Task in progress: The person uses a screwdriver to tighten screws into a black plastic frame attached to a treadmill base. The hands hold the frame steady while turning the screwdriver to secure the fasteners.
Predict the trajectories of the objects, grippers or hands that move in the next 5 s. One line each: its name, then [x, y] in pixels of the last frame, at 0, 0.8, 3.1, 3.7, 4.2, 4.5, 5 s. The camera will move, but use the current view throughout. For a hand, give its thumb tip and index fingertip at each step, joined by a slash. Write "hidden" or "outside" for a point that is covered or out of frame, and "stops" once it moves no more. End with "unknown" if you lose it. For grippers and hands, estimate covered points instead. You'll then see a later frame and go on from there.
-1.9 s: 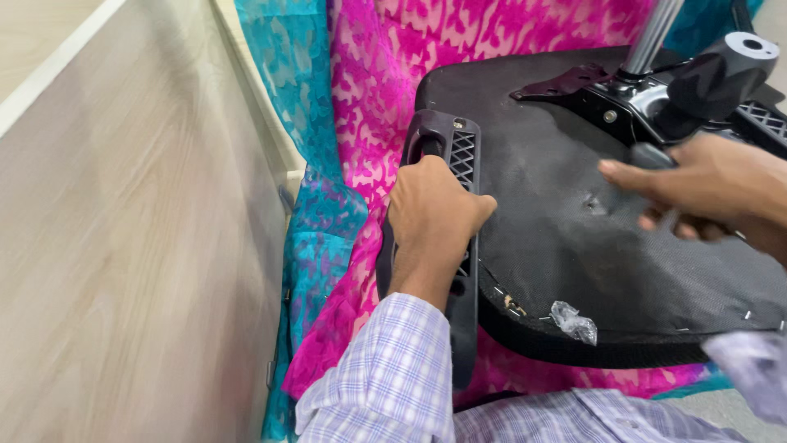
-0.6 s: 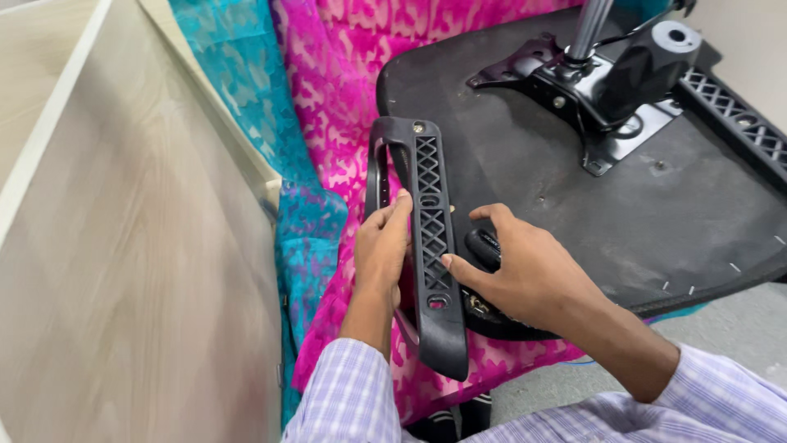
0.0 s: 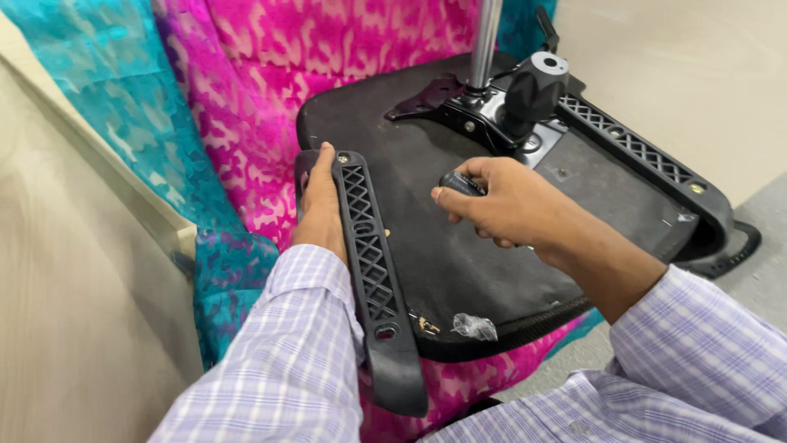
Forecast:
black-handled screwdriver: [461, 187] [345, 69] hidden hidden hidden hidden [180, 119]
black plastic lattice armrest: [363, 246] [371, 227] [366, 220] [373, 226] [305, 270] stops
chair tilt mechanism with gas lift column: [498, 113] [498, 113] [498, 113] [446, 94] [260, 131] [209, 166] [155, 224]
left hand: [326, 140]/[328, 165] [321, 143]/[311, 184] [375, 167]/[339, 195] [364, 172]/[338, 209] [173, 176]/[240, 163] [167, 209]/[165, 199] [98, 283]/[114, 264]
right hand: [435, 193]/[447, 204] [333, 3]/[351, 2] [350, 20]/[359, 39] [319, 10]/[336, 28] [210, 2]/[236, 20] [128, 2]/[164, 21] [57, 76]/[101, 79]

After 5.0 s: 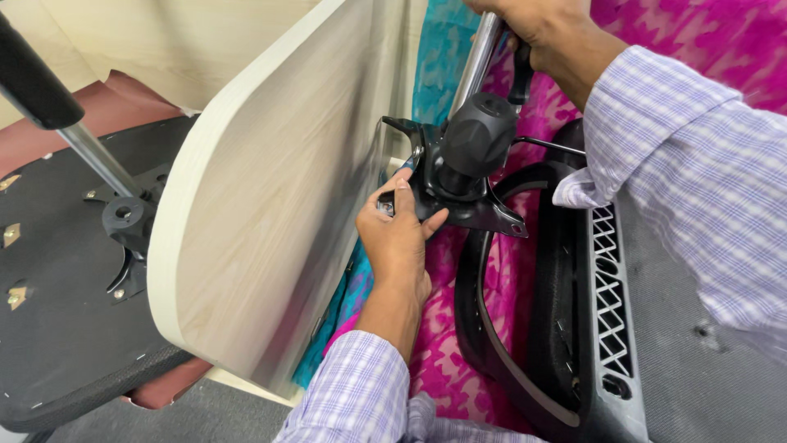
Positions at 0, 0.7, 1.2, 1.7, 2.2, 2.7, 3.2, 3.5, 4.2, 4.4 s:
black-handled screwdriver: [521, 84] [469, 127] [488, 133] [704, 190] [744, 235] [693, 143] [706, 135] [697, 137] [672, 139] [673, 138]
black plastic lattice armrest: [593, 278] [593, 278] [593, 278] [593, 278] [589, 309] [594, 324] [610, 311] [613, 311] [590, 300] [590, 300]
chair tilt mechanism with gas lift column: [457, 160] [445, 187] stops
left hand: [402, 180]/[412, 172] [404, 225]/[407, 219] [407, 221]/[409, 224] [450, 239]/[456, 248] [620, 310]/[520, 260] [596, 222]/[575, 192] [616, 220]/[602, 198] [624, 217]/[622, 190] [620, 178]/[621, 165] [617, 177]/[623, 163]
right hand: [470, 8]/[492, 24] [407, 80]/[429, 52] [416, 86]/[453, 32] outside outside outside [781, 23]/[737, 74] [778, 19]/[733, 66] [694, 91]/[714, 65] [696, 88]/[711, 58]

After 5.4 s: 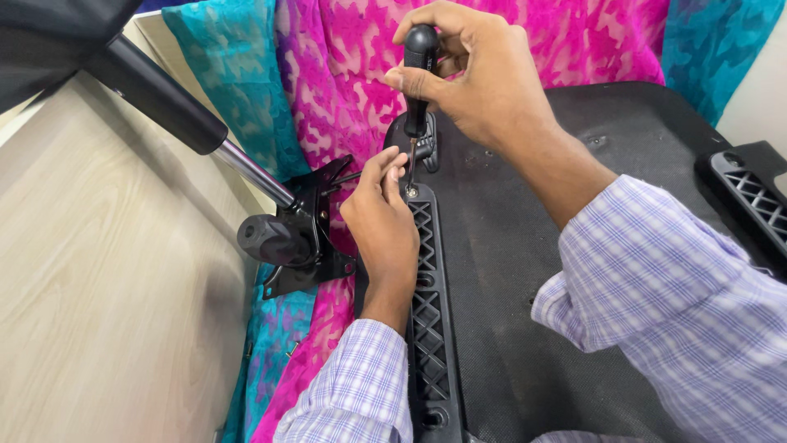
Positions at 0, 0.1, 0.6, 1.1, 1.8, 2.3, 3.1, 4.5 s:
black-handled screwdriver: [416, 117] [417, 119] [411, 121] [424, 120] [416, 111] [436, 119] [426, 121] [417, 115]
left hand: [394, 167]/[392, 151] [394, 166]/[394, 149] [406, 176]/[412, 156] [413, 175]/[415, 168] [414, 158]/[425, 152] [414, 162]/[430, 155] [415, 166]/[430, 167] [414, 168]/[428, 168]
right hand: [389, 81]/[402, 45] [388, 80]/[401, 45] [385, 83]/[391, 48] [427, 29]/[413, 46] outside/[419, 52] outside/[483, 46] [443, 19]/[428, 59] [425, 7]/[456, 50]

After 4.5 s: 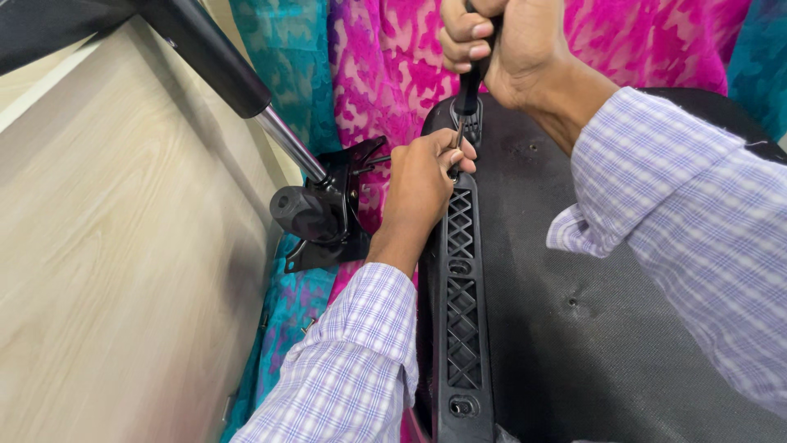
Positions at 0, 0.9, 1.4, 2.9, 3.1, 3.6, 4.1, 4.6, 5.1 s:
left hand: [456, 150]/[470, 151] [459, 150]/[469, 150] [457, 134]/[469, 138] [453, 142]/[465, 145] [452, 144]/[464, 146] [450, 141]/[460, 147] [453, 146]/[462, 153] [452, 146]/[462, 155] [464, 148]/[465, 144]
right hand: outside/[519, 26] outside/[545, 20] outside/[515, 27] outside/[483, 33] outside/[468, 21] outside/[463, 17] outside/[480, 38] outside/[500, 15] outside/[477, 3]

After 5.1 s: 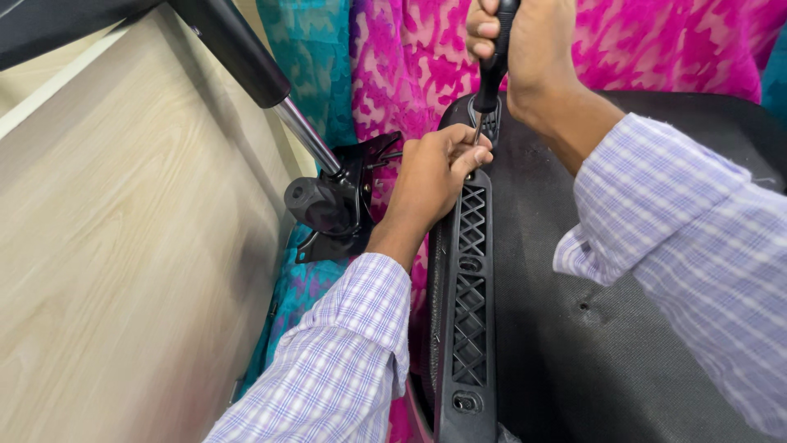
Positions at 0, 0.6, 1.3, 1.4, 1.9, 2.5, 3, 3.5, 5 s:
black-handled screwdriver: [488, 91] [477, 99] [484, 102] [485, 95] [481, 86] [485, 108] [467, 106] [476, 95] [483, 94]
left hand: [479, 153]/[481, 148] [474, 151]/[480, 155] [472, 154]/[480, 161] [472, 152]/[480, 159] [467, 149]/[476, 156] [471, 153]/[480, 160] [473, 145]/[478, 148] [477, 138]/[475, 130] [466, 144]/[478, 147]
right hand: outside/[500, 6] outside/[480, 27] outside/[489, 25] outside/[490, 15] outside [509, 17]/[507, 44] outside/[476, 30] outside/[495, 19] [491, 1]/[476, 28]

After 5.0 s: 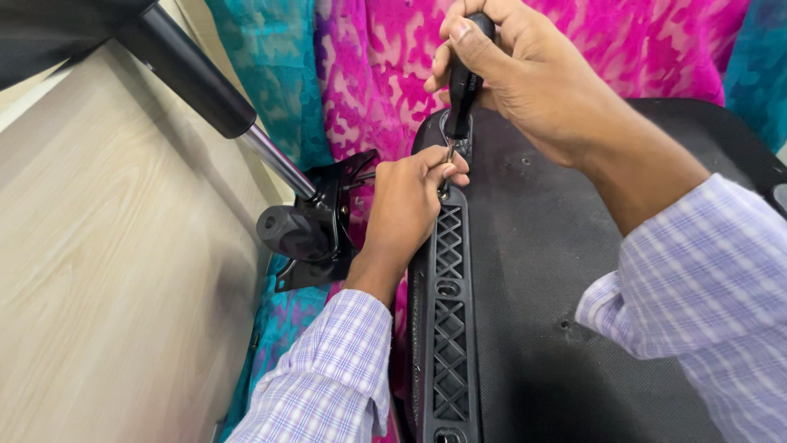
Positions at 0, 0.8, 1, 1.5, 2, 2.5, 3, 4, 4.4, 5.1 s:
black-handled screwdriver: [459, 113] [456, 121] [456, 120] [453, 115] [477, 114] [474, 119] [467, 109] [465, 113] [468, 116] [470, 123]
right hand: [461, 21]/[448, 47] outside/[455, 58] outside/[467, 65] outside/[467, 50] outside/[536, 47] outside/[491, 45] outside/[474, 37] outside/[467, 29] outside/[467, 40] [518, 5]/[484, 73]

